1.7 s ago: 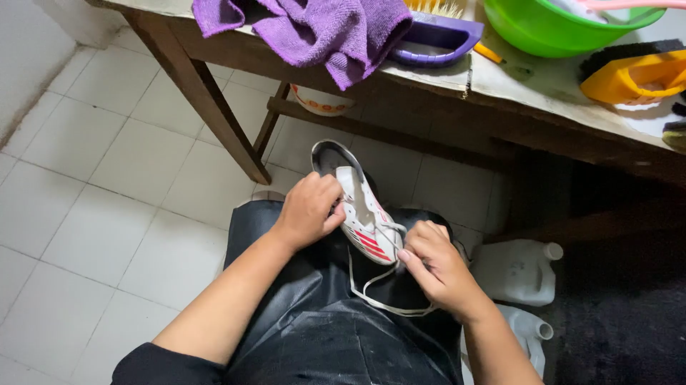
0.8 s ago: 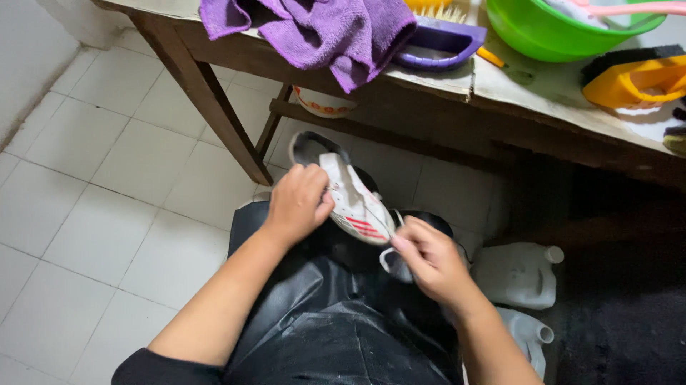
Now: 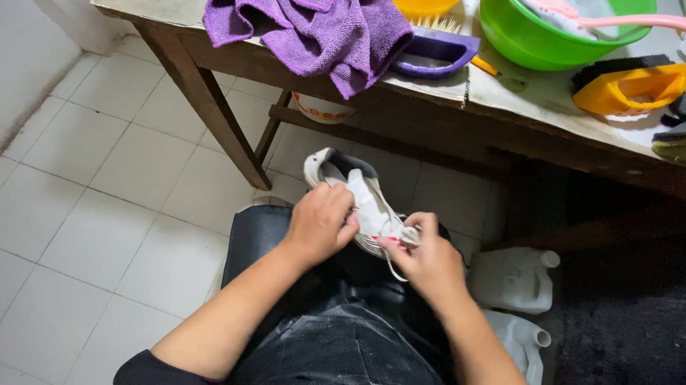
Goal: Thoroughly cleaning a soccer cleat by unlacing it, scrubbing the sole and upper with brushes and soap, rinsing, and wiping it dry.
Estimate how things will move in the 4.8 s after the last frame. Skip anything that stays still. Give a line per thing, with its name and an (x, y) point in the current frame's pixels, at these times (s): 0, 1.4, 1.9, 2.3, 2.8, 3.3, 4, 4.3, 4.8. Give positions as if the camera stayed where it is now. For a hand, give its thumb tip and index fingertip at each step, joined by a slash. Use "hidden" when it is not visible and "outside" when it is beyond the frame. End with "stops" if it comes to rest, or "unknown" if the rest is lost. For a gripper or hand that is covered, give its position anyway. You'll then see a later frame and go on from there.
white soccer cleat with red stripes: (359, 203) (378, 261) (361, 208) (381, 235) (376, 217) (451, 215) (495, 116) (480, 124) (485, 121)
white shoelace: (401, 242) (365, 268) (432, 284) (414, 247) (447, 234) (609, 99) outside stops
long pink brush: (622, 20) (622, 20) (622, 20) (622, 20) (622, 20) (622, 20) (622, 20) (651, 2) outside
left hand: (356, 216)/(347, 213) (369, 241)/(359, 239) (336, 205)/(340, 201) (360, 222)/(363, 219) (359, 205)/(361, 202) (449, 175)/(441, 171) (523, 45)/(500, 63) (509, 60)/(488, 73) (511, 50)/(493, 66)
right hand: (381, 243)/(411, 226) (357, 302)/(357, 297) (459, 238)/(457, 266) (397, 266)/(416, 250) (471, 228)/(468, 252) (549, 63)/(560, 117) outside (657, 17)/(645, 16) outside

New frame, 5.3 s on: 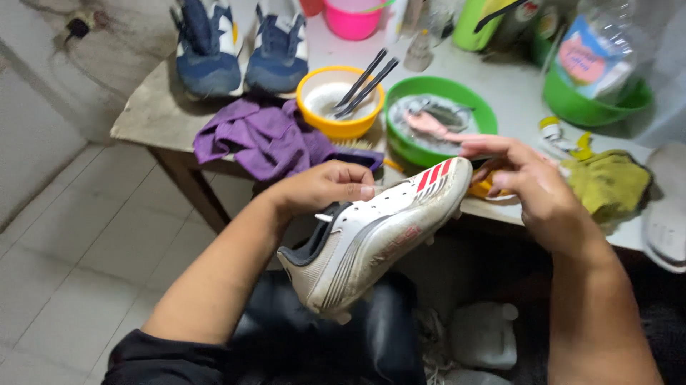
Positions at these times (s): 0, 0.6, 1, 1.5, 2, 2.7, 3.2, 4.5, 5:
white soccer cleat with red stripes: (375, 230) (342, 268) (331, 262) (336, 263) (343, 255) (370, 247) (299, 295) (311, 295) (304, 289)
small yellow-handled pick tool: (393, 166) (393, 166) (393, 166) (393, 166) (393, 166) (418, 188) (312, 281) (333, 260) (337, 270)
left hand: (372, 193)/(364, 200) (307, 292)/(311, 273) (296, 302)/(283, 243) (303, 307)/(291, 245) (322, 278)/(313, 235) (339, 262)/(337, 217) (292, 311)/(286, 281) (296, 298)/(292, 277) (291, 293)/(284, 268)
right hand: (499, 182)/(465, 150) (400, 260)/(397, 258) (388, 254)/(385, 254) (398, 254)/(391, 255) (399, 219)/(383, 210) (430, 202)/(440, 202) (324, 290)/(321, 284) (341, 264)/(341, 263) (347, 274)/(345, 271)

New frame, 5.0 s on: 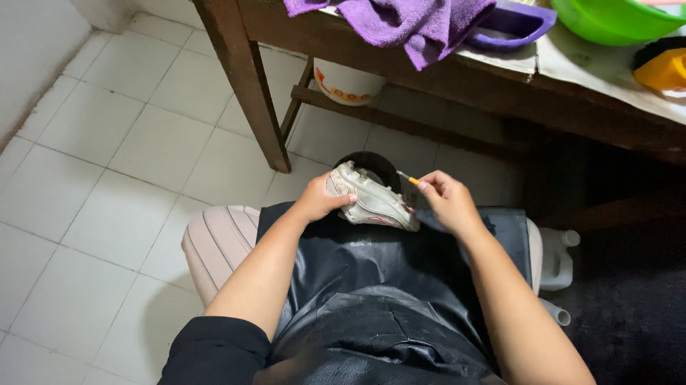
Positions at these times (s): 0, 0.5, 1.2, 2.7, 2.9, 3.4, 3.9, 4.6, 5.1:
white soccer cleat with red stripes: (371, 199) (374, 205) (363, 204) (332, 189) (338, 182) (341, 177) (316, 173) (328, 188) (342, 207)
small yellow-handled pick tool: (413, 181) (392, 193) (378, 189) (341, 169) (347, 158) (366, 148) (362, 199) (351, 231) (384, 208)
round black basin: (367, 174) (367, 174) (367, 174) (367, 174) (367, 174) (367, 174) (332, 179) (337, 190) (349, 181)
left hand: (359, 201)/(347, 176) (365, 208)/(354, 180) (353, 211)/(346, 179) (328, 197)/(313, 177) (335, 193)/(318, 170) (334, 184)/(313, 161) (313, 185)/(293, 169) (323, 204)/(309, 176) (333, 232)/(323, 194)
right hand: (422, 185)/(418, 183) (401, 197)/(397, 197) (388, 192)/(385, 193) (349, 166)/(348, 170) (353, 159)/(351, 161) (374, 145)/(373, 146) (363, 201)/(363, 205) (353, 224)/(356, 231) (391, 205)/(389, 208)

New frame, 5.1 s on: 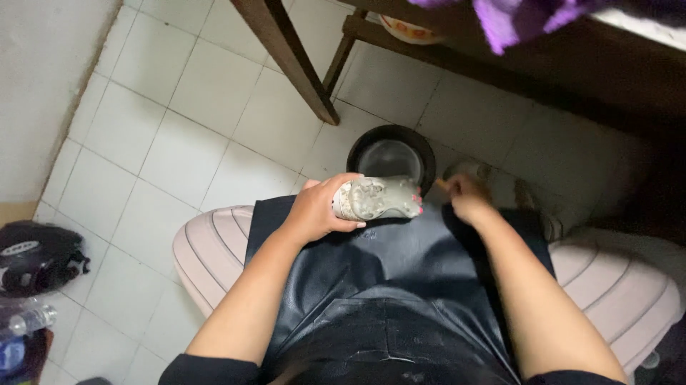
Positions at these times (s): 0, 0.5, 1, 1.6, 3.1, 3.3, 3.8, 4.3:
white soccer cleat with red stripes: (377, 199) (373, 215) (371, 216) (372, 216) (374, 210) (375, 198) stops
small yellow-handled pick tool: (442, 185) (387, 208) (387, 206) (387, 200) (394, 197) (388, 204) (391, 203) (400, 193)
left hand: (362, 230)/(358, 179) (373, 243)/(352, 199) (369, 234)/(352, 199) (377, 236)/(361, 199) (373, 230)/(355, 193) (371, 226)/(350, 185) (373, 228)/(355, 184) (373, 228)/(356, 184)
right hand: (451, 184)/(447, 186) (397, 215)/(392, 209) (398, 217)/(394, 212) (398, 210)/(396, 209) (403, 200)/(401, 198) (397, 206)/(394, 207) (400, 201)/(400, 205) (409, 192)/(406, 190)

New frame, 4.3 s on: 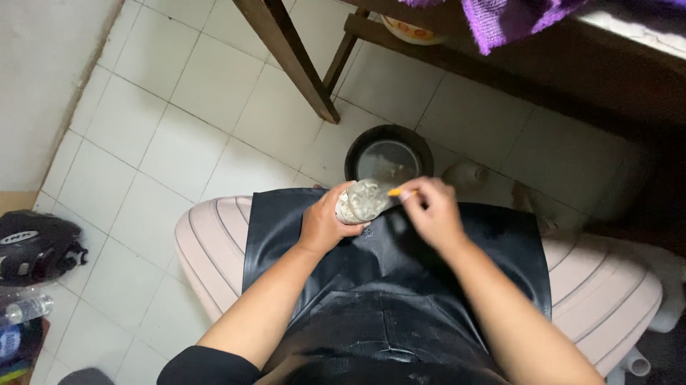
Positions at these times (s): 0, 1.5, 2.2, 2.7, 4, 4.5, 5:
white soccer cleat with red stripes: (372, 196) (369, 192) (372, 194) (376, 197) (371, 191) (550, 201) outside
small yellow-handled pick tool: (394, 192) (400, 176) (390, 192) (388, 201) (402, 188) outside outside
left hand: (367, 227)/(351, 183) (365, 218)/(339, 180) (367, 229)/(353, 182) (368, 232)/(364, 188) (370, 221)/(354, 175) (502, 232)/(507, 132) (654, 220)/outside
right hand: (403, 192)/(400, 190) (408, 178)/(400, 174) (401, 194)/(394, 189) (401, 205)/(396, 202) (413, 184)/(405, 186) outside outside

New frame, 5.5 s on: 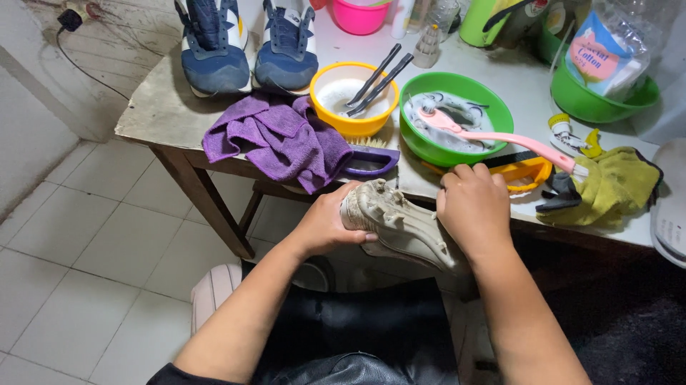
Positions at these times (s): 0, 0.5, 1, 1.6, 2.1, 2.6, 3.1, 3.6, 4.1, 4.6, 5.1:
white soccer cleat with red stripes: (402, 227) (381, 223) (373, 186) (364, 180) (368, 176) (372, 181) (346, 272) (354, 315) (344, 312) (356, 306) (345, 312)
purple scrub brush: (368, 159) (350, 156) (357, 109) (348, 114) (352, 108) (360, 92) (359, 230) (343, 313) (358, 304) (320, 319) (360, 295)
left hand: (374, 237)/(372, 187) (349, 223)/(351, 180) (342, 191)/(342, 152) (345, 189)/(343, 146) (350, 182)/(342, 143) (349, 198)/(339, 155) (325, 307)/(310, 257) (329, 354)/(321, 310) stops
right hand: (447, 190)/(446, 189) (371, 176)/(364, 168) (352, 83)/(356, 89) (339, 104)/(349, 107) (348, 87)/(358, 87) (354, 88)/(364, 80) (344, 237)/(365, 228) (331, 315)/(349, 311) (349, 302)/(366, 301) (306, 328)/(325, 319) (351, 294)/(367, 293)

